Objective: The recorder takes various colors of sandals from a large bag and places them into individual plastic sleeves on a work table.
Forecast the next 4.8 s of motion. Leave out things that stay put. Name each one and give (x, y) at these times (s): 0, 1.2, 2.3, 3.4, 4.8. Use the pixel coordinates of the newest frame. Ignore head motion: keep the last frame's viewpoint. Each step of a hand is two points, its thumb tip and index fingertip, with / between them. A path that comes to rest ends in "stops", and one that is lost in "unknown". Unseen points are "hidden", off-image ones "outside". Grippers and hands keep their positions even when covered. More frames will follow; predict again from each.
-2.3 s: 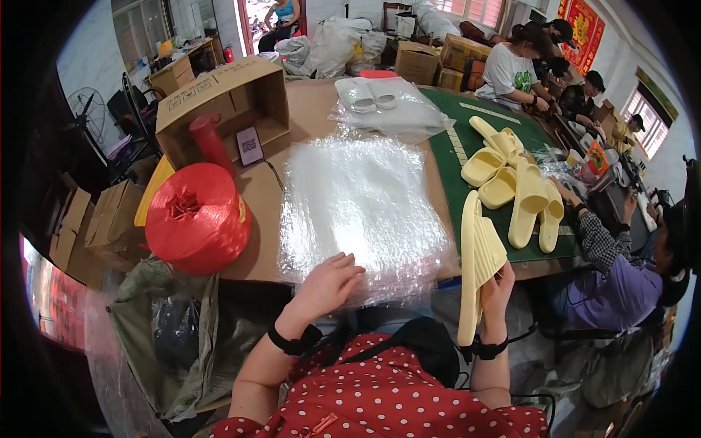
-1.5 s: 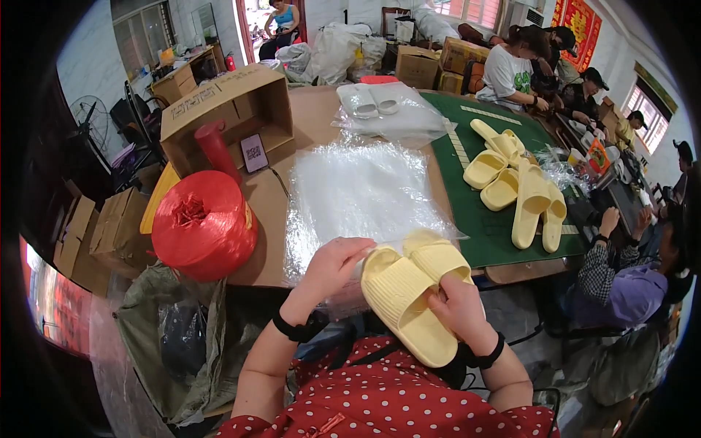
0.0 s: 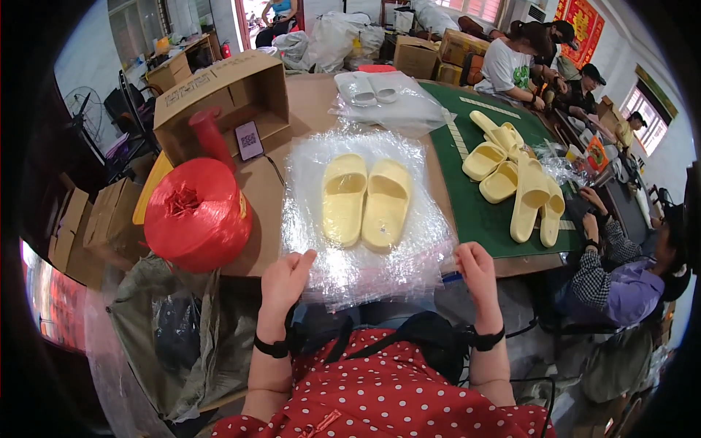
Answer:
pair of yellow sandals: (366, 201) (370, 209) (368, 205) (394, 192) (183, 335)
clear plastic sleeve: (370, 217) (368, 207) (370, 205) (391, 196) (185, 329)
left hand: (310, 253)/(302, 272) (302, 260)/(306, 252) (333, 243)/(307, 226) (367, 259)/(358, 229) (229, 271)/(211, 255)
right hand: (457, 250)/(451, 256) (459, 240)/(455, 239) (404, 250)/(412, 229) (409, 249)/(416, 226) (469, 226)/(471, 223)

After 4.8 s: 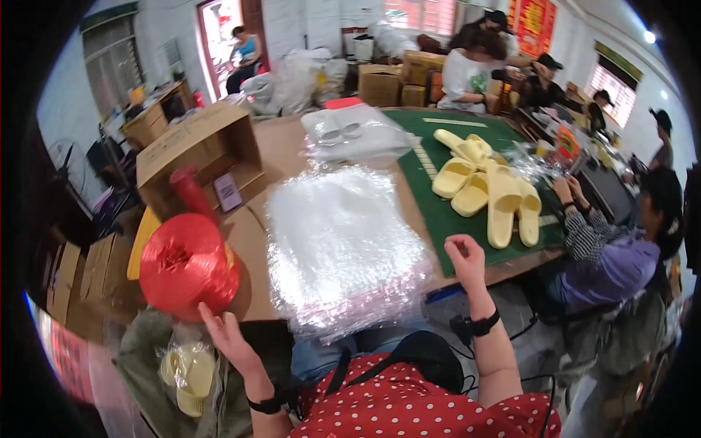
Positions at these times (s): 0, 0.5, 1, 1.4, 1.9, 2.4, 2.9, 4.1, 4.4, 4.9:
pair of yellow sandals: (504, 205) (520, 198) (427, 175) (368, 174) (342, 231) (342, 240) (354, 260) (476, 265) (472, 268) (463, 275)
left hand: (228, 315)/(209, 301) (357, 305)/(348, 275) (358, 303)/(348, 275) (359, 302)/(348, 275) (356, 305)/(345, 281) (356, 306)/(347, 281) (353, 303)/(347, 280) (363, 317)/(364, 288) (346, 285)/(352, 285) (357, 299)/(355, 281)
right hand: (450, 245)/(452, 241) (494, 219)/(521, 206) (436, 226)/(453, 182) (376, 227)/(388, 183) (335, 274)/(350, 239) (340, 233)/(345, 231) (349, 256)/(357, 247) (481, 263)/(480, 258) (477, 266)/(477, 254) (469, 271)/(470, 256)

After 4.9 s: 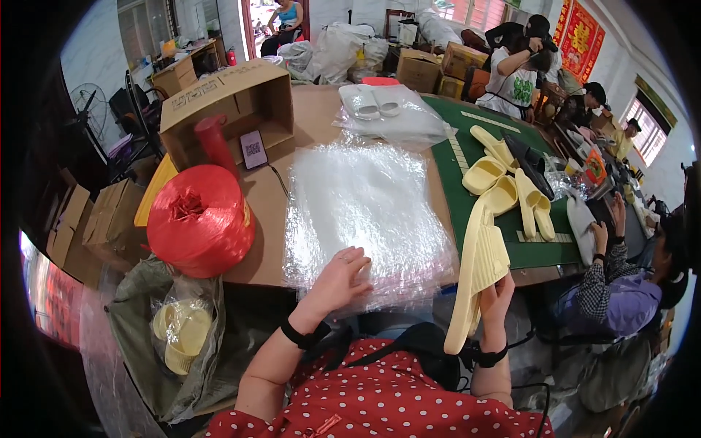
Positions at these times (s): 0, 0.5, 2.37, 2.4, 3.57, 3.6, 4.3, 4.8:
pair of yellow sandals: (478, 272) (412, 309) (365, 211) stops
left hand: (367, 278)/(368, 260) (363, 246)/(365, 241) (310, 274)/(304, 250) (310, 274)/(305, 250) (305, 295)/(305, 278) (309, 301)/(308, 281) (308, 251)/(308, 259) (313, 256)/(310, 253)
right hand: (483, 269)/(487, 254) (425, 309)/(432, 302) (349, 290)/(350, 276) (347, 291)/(348, 275) (442, 268)/(442, 268) (442, 268)/(443, 267) (430, 249)/(432, 251) (367, 281)/(364, 252)

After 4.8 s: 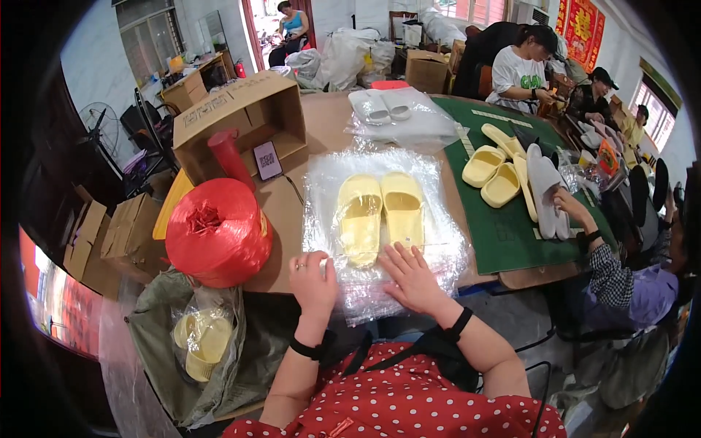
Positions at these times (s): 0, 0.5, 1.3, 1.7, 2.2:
pair of yellow sandals: (380, 217) (380, 217) (379, 216) (386, 233) (390, 214)
left hand: (329, 263)/(326, 260) (366, 268)/(346, 241) (362, 265)/(336, 248) (357, 273)/(336, 259) (371, 279)/(373, 265)
right hand: (383, 286)/(380, 257) (410, 259)/(428, 232) (415, 256)/(426, 243) (413, 260)/(420, 253) (417, 259)/(432, 261)

